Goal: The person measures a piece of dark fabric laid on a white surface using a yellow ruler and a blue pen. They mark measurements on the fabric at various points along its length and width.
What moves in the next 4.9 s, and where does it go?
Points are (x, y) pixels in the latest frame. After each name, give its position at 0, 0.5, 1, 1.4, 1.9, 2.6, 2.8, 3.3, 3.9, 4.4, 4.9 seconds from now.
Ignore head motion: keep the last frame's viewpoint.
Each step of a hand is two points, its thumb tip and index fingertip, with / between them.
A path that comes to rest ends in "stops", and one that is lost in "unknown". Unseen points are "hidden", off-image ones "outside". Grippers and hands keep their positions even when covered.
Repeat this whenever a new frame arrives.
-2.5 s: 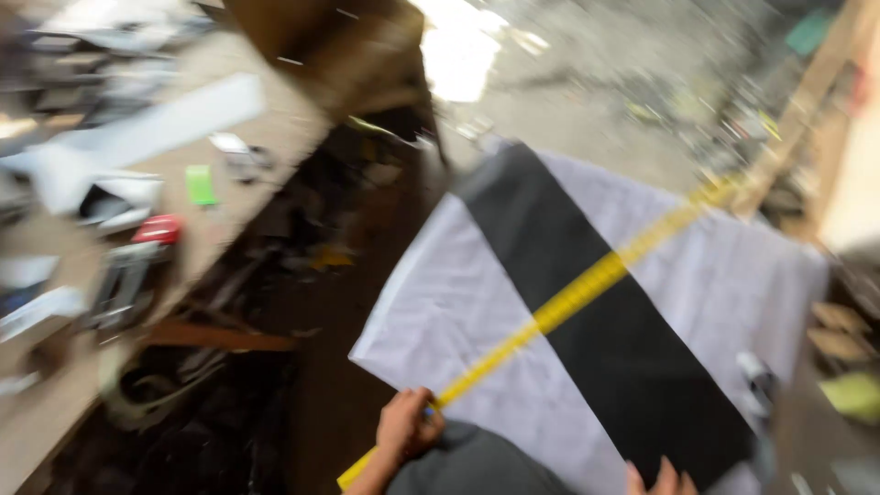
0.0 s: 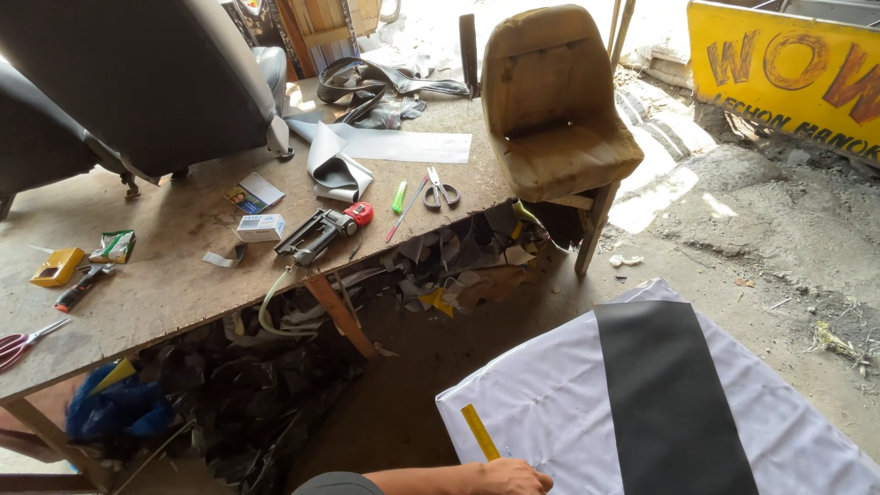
long yellow ruler: (484, 437) (529, 449) outside outside outside outside outside outside outside outside outside
blue pen: hidden hidden hidden (535, 494) outside outside outside outside (595, 494) outside outside
left hand: outside outside (564, 480)/(571, 467) outside/(551, 492) outside outside outside outside outside outside outside

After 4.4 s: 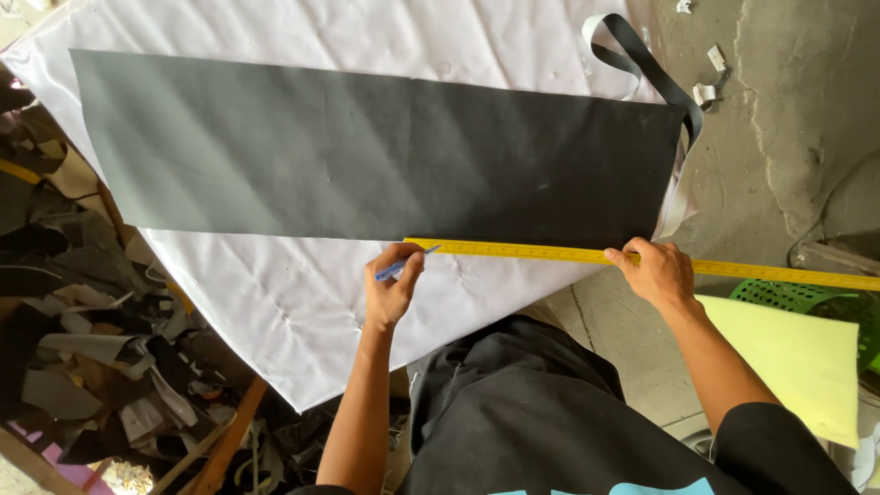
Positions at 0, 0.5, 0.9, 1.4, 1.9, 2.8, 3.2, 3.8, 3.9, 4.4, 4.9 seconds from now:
long yellow ruler: (653, 261) (663, 261) (667, 260) (665, 259) (659, 262) (640, 163) (644, 131) (637, 126) (636, 127) (634, 126) (631, 121)
blue pen: (403, 264) (440, 241) (444, 242) (446, 240) (431, 234) (396, 233) (407, 206) stops
left hand: (422, 254)/(424, 249) (457, 245)/(462, 239) (458, 244)/(463, 239) (460, 243)/(463, 239) (446, 228)/(451, 228) (420, 222)/(423, 217) (430, 198)/(433, 195) stops
right hand: (611, 252)/(625, 256) (609, 251)/(624, 255) (608, 252)/(625, 256) (608, 252)/(625, 256) (608, 254)/(625, 255) (626, 157)/(641, 167) (643, 124)/(657, 133) (644, 119)/(657, 129) (644, 119)/(657, 130) (643, 121)/(658, 126) (643, 118)/(663, 124)

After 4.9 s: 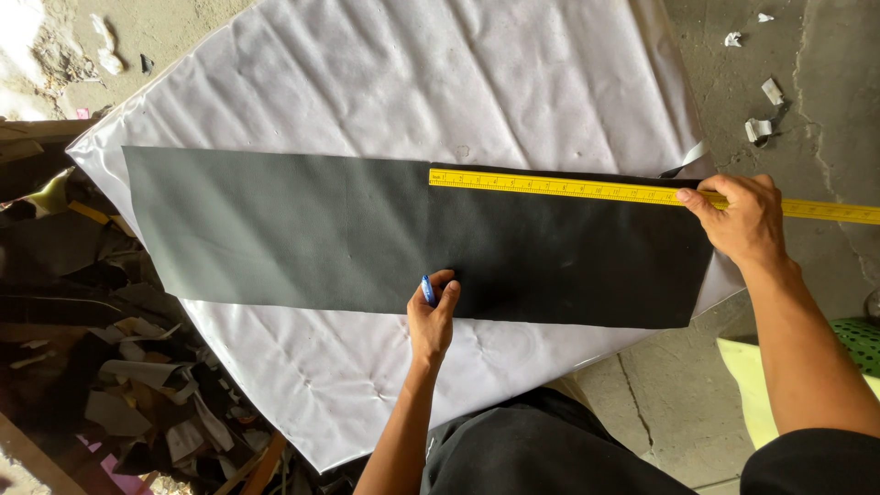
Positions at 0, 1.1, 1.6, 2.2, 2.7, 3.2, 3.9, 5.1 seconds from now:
long yellow ruler: (665, 195) (664, 195) (664, 191) (671, 195) (682, 194) (682, 193) (678, 192) (526, 254)
blue pen: (428, 290) (426, 289) (426, 288) (424, 294) (477, 163) (485, 161) (468, 160) (497, 424)
left hand: (455, 282)/(453, 276) (446, 281)/(455, 278) (448, 281)/(455, 278) (419, 271)/(455, 267) (499, 170)/(501, 171) (503, 170)/(504, 172) (495, 152)/(495, 157) (507, 408)/(489, 400)
right hand: (679, 195)/(702, 199) (678, 192)/(698, 190) (679, 190)/(702, 189) (678, 191)/(700, 193) (676, 189)/(695, 191) (676, 187)/(694, 193) (676, 189)/(696, 190) (538, 217)/(542, 178)

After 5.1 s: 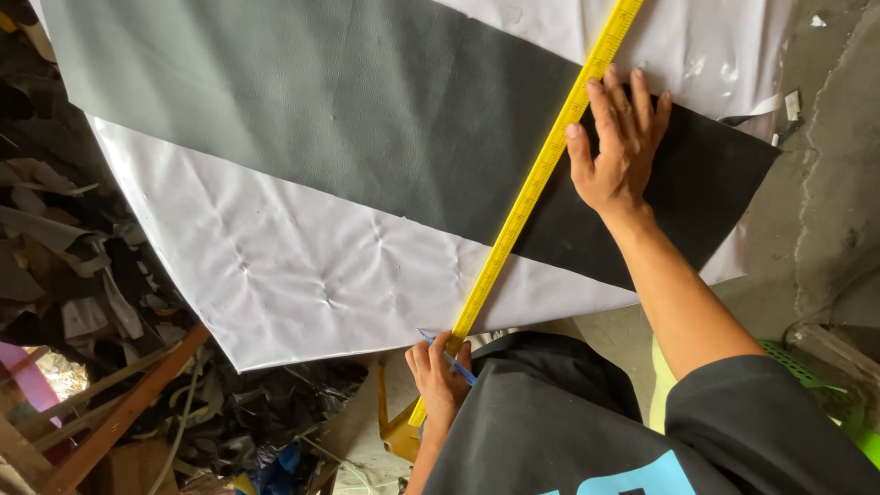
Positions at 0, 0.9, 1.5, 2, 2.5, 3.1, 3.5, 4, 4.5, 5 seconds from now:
right hand: (574, 127)/(592, 81) (555, 139)/(580, 82) stops

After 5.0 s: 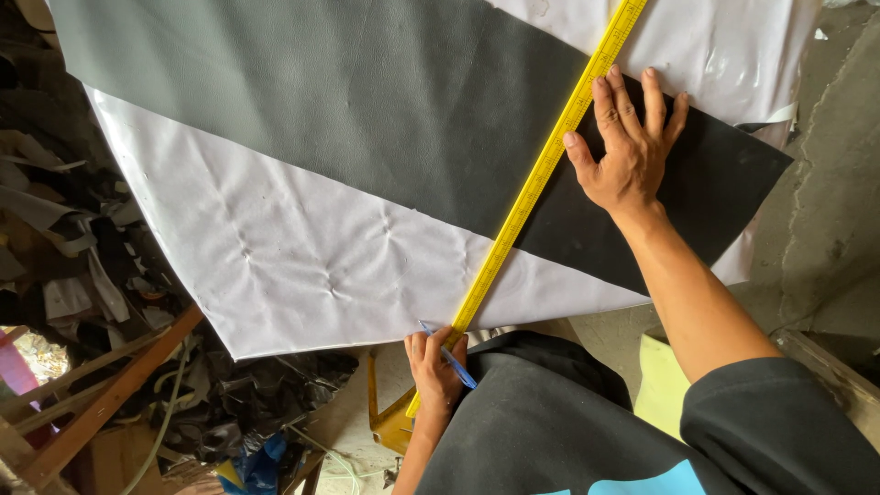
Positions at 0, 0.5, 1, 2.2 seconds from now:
long yellow ruler: (542, 172) (546, 163) (554, 138) (553, 135)
blue pen: (450, 357) (451, 354) (462, 349) (473, 201)
left hand: (461, 337)/(450, 329) (460, 335)/(450, 329) (459, 334)/(455, 325) (486, 192)/(490, 182)
right hand: (567, 136)/(597, 77) (567, 133)/(596, 75) (544, 179)/(591, 77) (535, 175)/(596, 62)

